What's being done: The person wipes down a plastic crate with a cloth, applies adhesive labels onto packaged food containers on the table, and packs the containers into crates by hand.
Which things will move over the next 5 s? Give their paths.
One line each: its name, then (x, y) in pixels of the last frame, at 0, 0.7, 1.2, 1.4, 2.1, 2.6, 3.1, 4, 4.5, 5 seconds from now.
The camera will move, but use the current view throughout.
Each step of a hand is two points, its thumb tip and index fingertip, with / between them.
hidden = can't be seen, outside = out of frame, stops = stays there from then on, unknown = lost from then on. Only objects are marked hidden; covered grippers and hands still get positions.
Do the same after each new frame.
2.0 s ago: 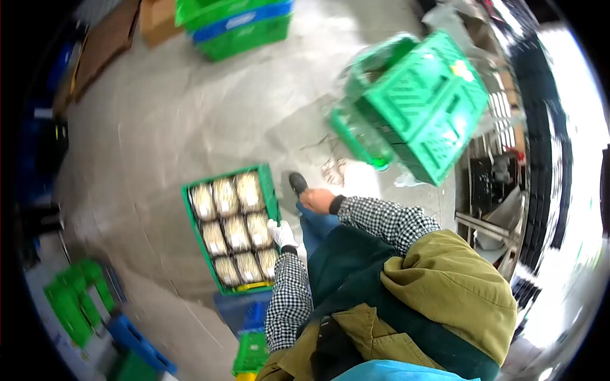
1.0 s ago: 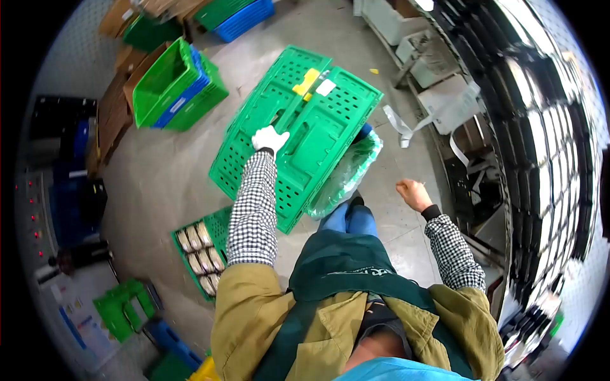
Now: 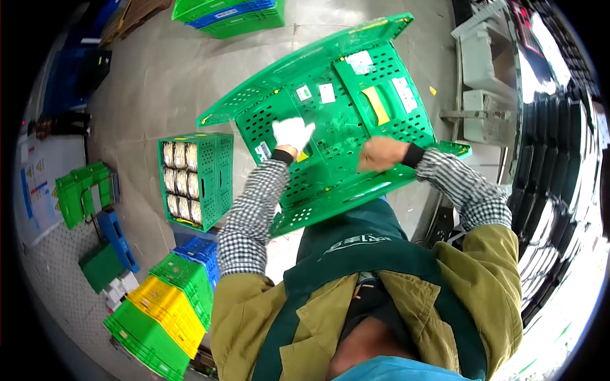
empty green folding crate with yellow latches: (334, 129) (327, 130) (329, 131) (318, 137) (310, 143) (355, 127) (388, 106) (373, 110) (373, 126) (345, 135)
dark blue cloth: (399, 154) (399, 154) (399, 154) (399, 154) (399, 154) (399, 154) (399, 154) (401, 156) (402, 158) (424, 212)
crumpled grey scrap: hidden hidden (277, 195) (277, 195) (261, 189) (498, 134) (419, 141) (423, 121) hidden hidden
left hand: (312, 125)/(300, 130) (273, 152)/(266, 154) (323, 197)/(305, 188) (320, 197)/(310, 195) (319, 203)/(314, 204) (359, 204)/(349, 188) (394, 170)/(382, 160) (384, 174)/(375, 169) (397, 187)/(394, 177) (387, 189)/(382, 185)
right hand: (362, 167)/(372, 165) (400, 111)/(409, 98) (316, 102)/(316, 92) (299, 95)/(297, 88) (276, 176)/(274, 170) (506, 148)/(508, 148) (415, 145)/(416, 146) (410, 156)/(411, 151) (408, 164)/(405, 167) (443, 238)/(439, 235)

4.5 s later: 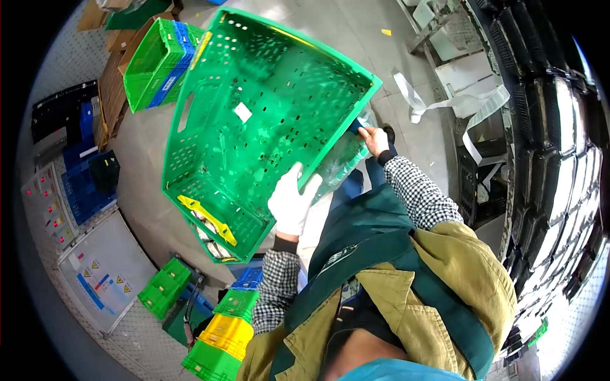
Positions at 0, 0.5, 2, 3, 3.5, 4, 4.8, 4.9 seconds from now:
empty green folding crate with yellow latches: (262, 129) (248, 151) (196, 228) (196, 228) (221, 168) (234, 160) (226, 165) (224, 167)
dark blue cloth: (356, 126) (341, 196) (160, 212) (192, 170) (257, 138) (251, 83) (266, 164) (259, 199)
left hand: (307, 177)/(299, 168) (303, 182)/(298, 180) (231, 172)/(207, 146) (196, 215)/(193, 203) (232, 247)/(219, 247) (238, 246)/(238, 243) stops
right hand: (359, 130)/(360, 134) (370, 221)/(369, 216) (40, 226)/(50, 222) (225, 101)/(237, 102) (250, 157)/(240, 136) (247, 79)/(243, 68) (277, 176)/(259, 175) (263, 208)/(253, 212)

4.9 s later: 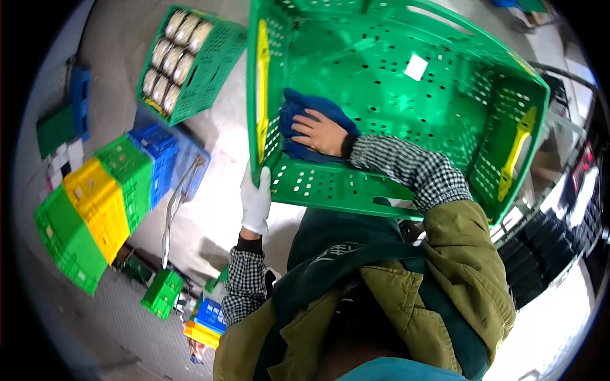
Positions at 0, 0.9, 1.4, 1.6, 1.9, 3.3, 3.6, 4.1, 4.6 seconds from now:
empty green folding crate with yellow latches: (391, 107) (360, 96) (348, 103) (352, 110) (349, 112) (380, 95) (373, 91) (385, 103) (397, 107)
dark blue cloth: (313, 126) (323, 46) (311, 127) (311, 130) (396, 146) (341, 39) (326, 72) (400, 101) (453, 76)
right hand: (318, 147)/(304, 138) (315, 52)/(309, 44) (303, 134)/(297, 130) (303, 151)/(297, 147) (393, 161)/(387, 154) (306, 39)/(296, 26) (317, 64)/(304, 56) (418, 91)/(413, 75) (462, 77)/(464, 70)

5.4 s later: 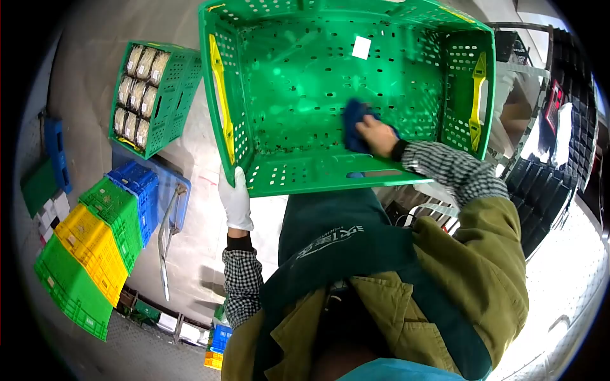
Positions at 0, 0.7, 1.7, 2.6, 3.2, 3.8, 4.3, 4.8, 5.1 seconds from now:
empty green folding crate with yellow latches: (343, 93) (342, 94) (340, 88) (344, 93) (275, 243) (269, 171) (309, 94) (340, 108) (341, 125)
dark blue cloth: (364, 129) (334, 138) (322, 125) (475, 115) (448, 298) (457, 244) (459, 202) (471, 189) (479, 244)
left hand: (239, 168)/(233, 157) (238, 170)/(229, 154) (238, 171)/(228, 153) (208, 116)/(208, 126) (178, 344)/(186, 337) (150, 350)/(150, 341) (100, 244)/(116, 249) (179, 104)/(191, 112) (273, 177)/(247, 152)
right hand: (369, 134)/(361, 122) (339, 145)/(330, 141) (309, 135)/(309, 133) (489, 106)/(494, 106) (465, 289)/(480, 281) (493, 180)/(508, 172) (483, 185)/(491, 169) (498, 178)/(499, 167) (493, 259)/(499, 251)

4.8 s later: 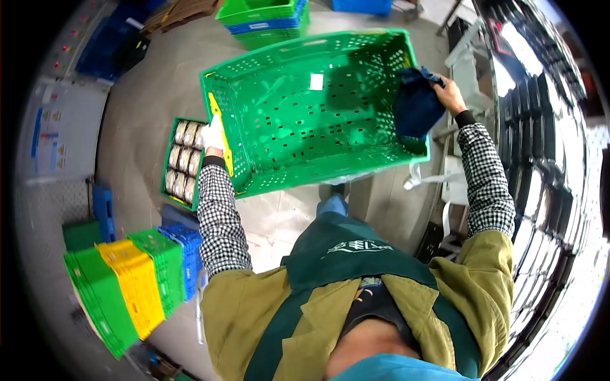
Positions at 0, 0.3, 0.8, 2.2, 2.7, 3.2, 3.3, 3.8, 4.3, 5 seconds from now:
empty green folding crate with yellow latches: (315, 112) (325, 122) (344, 107) (487, 352) stops
dark blue cloth: (417, 103) (462, 139) (421, 172) (394, 165) stops
white strip of adhesive labels: (434, 179) (434, 179) (434, 179) (439, 166) (429, 167) (444, 224) (430, 251) (405, 322) (411, 309) (406, 313)
small white label: hidden hidden hidden hidden hidden hidden hidden outside (439, 376) (441, 372)
left hand: (212, 114)/(220, 123) (254, 121)/(241, 113) (368, 147)/(365, 135) (495, 173)/(491, 156) (486, 158)/(484, 158) (485, 296)/(483, 295) (476, 332)/(474, 331) outside (448, 378)/(448, 377) (452, 379)/(451, 378)
right hand: (430, 80)/(430, 76) (491, 147)/(492, 137) (433, 172)/(435, 167) (501, 291)/(497, 277) (477, 316)/(478, 314) (477, 334)/(483, 334) (474, 347)/(481, 345) outside (441, 371)/(442, 375) (455, 377)/(453, 376)

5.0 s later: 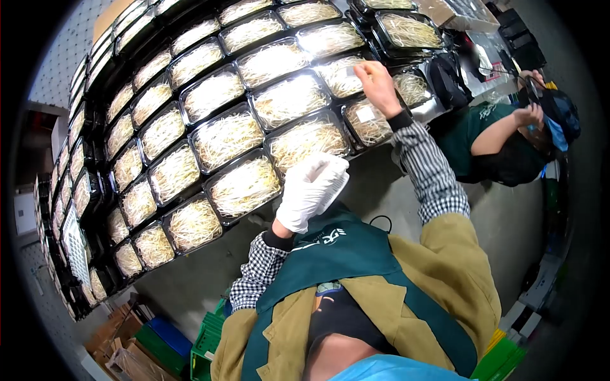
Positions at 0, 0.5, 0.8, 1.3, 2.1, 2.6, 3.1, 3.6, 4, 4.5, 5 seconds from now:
white strip of adhesive labels: (334, 189) (306, 146) (317, 144) (281, 140) (281, 150) (278, 149) (300, 157) (280, 178) (255, 183) (238, 234) (214, 234)
small white label: (351, 70) (338, 74) hidden hidden (338, 71) stops
small white label: hidden hidden hidden (279, 119) (318, 44) (323, 42) stops
small white label: hidden hidden hidden hidden hidden (272, 129) (297, 26) (299, 12) stops
small white label: hidden hidden hidden hidden hidden hidden hidden hidden (238, 168) outside outside
left hand: (340, 165)/(341, 164) (294, 126)/(295, 139) (314, 119)/(310, 125) (271, 121)/(272, 126) (264, 135)/(271, 138) (265, 128)/(266, 126) (302, 141)/(299, 140) (269, 169)/(266, 160) (229, 176)/(233, 173) (214, 253)/(218, 252) (186, 250)/(188, 250)
right hand: (355, 69)/(360, 70) (338, 69)/(336, 69) (325, 76)/(321, 82) (281, 109)/(279, 109) (317, 37)/(318, 36) (276, 129)/(273, 126) (300, 24)/(301, 26) (302, 8)/(304, 2) (245, 172)/(244, 175) outside outside

